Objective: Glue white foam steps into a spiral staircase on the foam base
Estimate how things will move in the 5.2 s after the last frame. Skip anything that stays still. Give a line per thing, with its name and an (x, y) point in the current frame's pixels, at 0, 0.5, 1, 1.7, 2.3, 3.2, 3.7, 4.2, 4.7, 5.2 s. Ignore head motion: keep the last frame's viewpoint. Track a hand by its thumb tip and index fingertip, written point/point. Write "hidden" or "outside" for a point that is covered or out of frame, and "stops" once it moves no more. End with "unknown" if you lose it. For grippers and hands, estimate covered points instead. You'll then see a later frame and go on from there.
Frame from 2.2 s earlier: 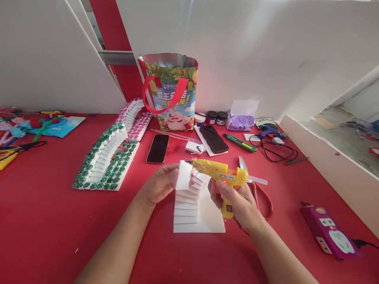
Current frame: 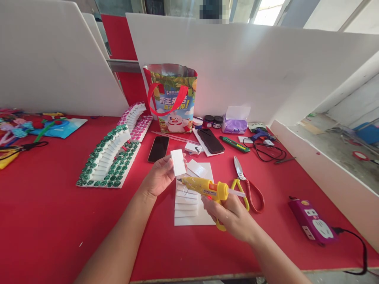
yellow hot glue gun: (211, 190) (220, 177) (218, 176) (217, 186) (213, 193) (272, 174) stops
plain white foam step: (178, 163) (184, 171) (185, 173) (183, 169) (181, 167) (176, 163) (183, 168) (209, 183) (204, 166) (200, 164)
left hand: (175, 159)/(182, 155) (180, 168)/(186, 164) (179, 169)/(186, 165) (178, 167)/(185, 161) (177, 164)/(185, 158) (172, 160)/(177, 151) (182, 170)/(186, 160) (208, 190)/(219, 178) (184, 153)/(187, 160) (192, 148)/(192, 161)
right hand: (204, 195)/(212, 214) (212, 182)/(209, 197) (210, 180)/(211, 197) (207, 190)/(215, 210) (205, 199)/(211, 216) (265, 176)/(274, 189) (278, 202)/(283, 201) (215, 192)/(211, 180) (209, 176)/(212, 169) (205, 173)/(209, 167)

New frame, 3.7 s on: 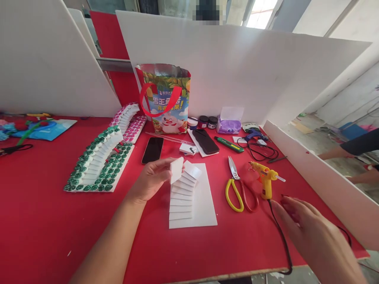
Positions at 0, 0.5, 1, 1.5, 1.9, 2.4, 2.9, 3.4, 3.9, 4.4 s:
plain white foam step: (176, 170) (202, 184) (198, 166) (194, 165) stops
left hand: (174, 171)/(179, 161) (201, 191)/(211, 178) (177, 154)/(181, 161) (186, 149)/(186, 162) (186, 151)/(188, 164) (189, 154)/(187, 165) (190, 156)/(184, 166) (188, 154)/(189, 164) (190, 156)/(188, 165) (192, 156)/(188, 165)
right hand: (269, 200)/(274, 198) (208, 193)/(204, 181) (203, 176)/(206, 169) (200, 173)/(203, 167) (198, 174)/(203, 168) (198, 174)/(202, 169) (198, 175)/(202, 170) (204, 165)/(208, 176) (197, 169)/(205, 176) (197, 169)/(205, 176)

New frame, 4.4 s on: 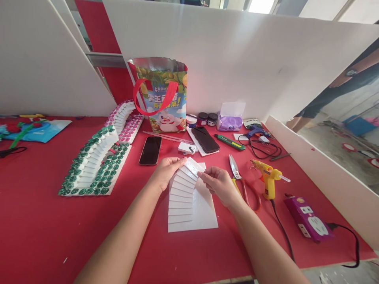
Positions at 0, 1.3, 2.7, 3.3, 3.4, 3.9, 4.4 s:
left hand: (191, 157)/(187, 166) (191, 159)/(189, 166) (185, 154)/(187, 163) (172, 151)/(180, 159) (171, 152)/(180, 160) (168, 151)/(178, 161) (167, 151)/(179, 162)
right hand: (196, 171)/(205, 177) (196, 171)/(205, 178) (200, 170)/(208, 181) (194, 227)/(179, 217) (195, 224)/(180, 215) (196, 217)/(182, 207) (196, 208)/(183, 196)

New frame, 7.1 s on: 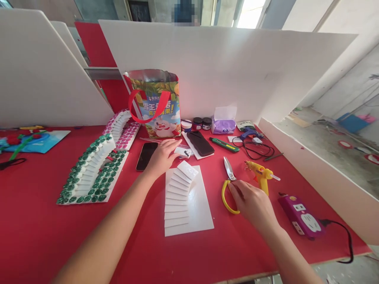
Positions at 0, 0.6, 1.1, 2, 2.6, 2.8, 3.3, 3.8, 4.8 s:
yellow hot glue gun: (261, 172) (261, 172) (261, 172) (260, 173) (247, 151) (214, 163) (203, 172) stops
white foam step with black mark: (184, 151) (179, 146) (203, 193) (172, 176) (153, 161) (162, 165) (172, 170) stops
left hand: (179, 153)/(183, 143) (179, 150)/(181, 144) (212, 202)/(204, 190) (166, 174)/(178, 166) (148, 156)/(158, 150) (157, 164)/(166, 159) (167, 169)/(174, 163) stops
right hand: (232, 184)/(231, 191) (232, 185)/(230, 192) (212, 190)/(215, 201) (254, 183)/(261, 186) (232, 157)/(227, 161) (205, 167)/(201, 177) (194, 178)/(196, 193) (193, 177)/(198, 194) (193, 177)/(201, 196)

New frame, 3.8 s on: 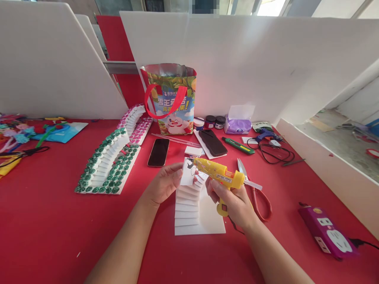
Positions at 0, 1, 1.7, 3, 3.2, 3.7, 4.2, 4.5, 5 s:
yellow hot glue gun: (221, 175) (221, 175) (218, 179) (214, 187) (213, 187) (225, 179) (225, 172) stops
white foam step with black mark: (188, 171) (188, 171) (186, 169) (182, 165) (182, 164) (180, 161) (186, 168) stops
left hand: (184, 170)/(190, 166) (184, 171)/(189, 163) (183, 169)/(188, 161) (179, 165)/(185, 158) (179, 164)/(185, 158) (174, 161)/(180, 157) (181, 168)/(188, 163) stops
right hand: (211, 179)/(214, 197) (211, 180)/(218, 200) (208, 184)/(217, 205) (203, 195)/(217, 213) (203, 195)/(217, 212) (211, 187)/(208, 197) (213, 177)/(214, 193) (212, 178)/(215, 199) (210, 178)/(217, 200)

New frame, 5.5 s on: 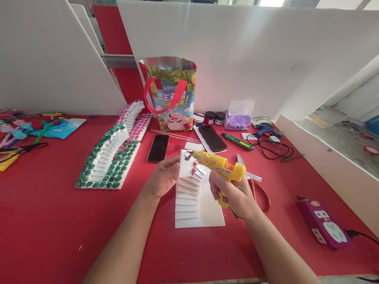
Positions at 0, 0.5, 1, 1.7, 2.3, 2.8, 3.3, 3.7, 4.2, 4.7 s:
yellow hot glue gun: (223, 168) (223, 168) (219, 172) (218, 181) (218, 187) (230, 194) (282, 172) (278, 171) (284, 172) (284, 172)
white foam step with black mark: (187, 163) (187, 164) (185, 162) (184, 161) (184, 160) (179, 156) (176, 155) (180, 158) (212, 185) (222, 189)
left hand: (181, 163)/(186, 156) (182, 164)/(186, 157) (180, 161)/(185, 156) (180, 161)/(184, 154) (180, 161)/(187, 153) (174, 157)/(179, 147) (171, 155)/(176, 146) (175, 160)/(181, 152) (208, 190)/(215, 178) (217, 190)/(228, 192)
right hand: (211, 172)/(219, 195) (210, 171)/(219, 194) (208, 177)/(218, 199) (207, 187)/(218, 210) (207, 194)/(219, 217) (218, 199)/(216, 211) (268, 169)/(275, 186) (266, 174)/(276, 185) (265, 204)/(262, 185) (225, 196)/(226, 185)

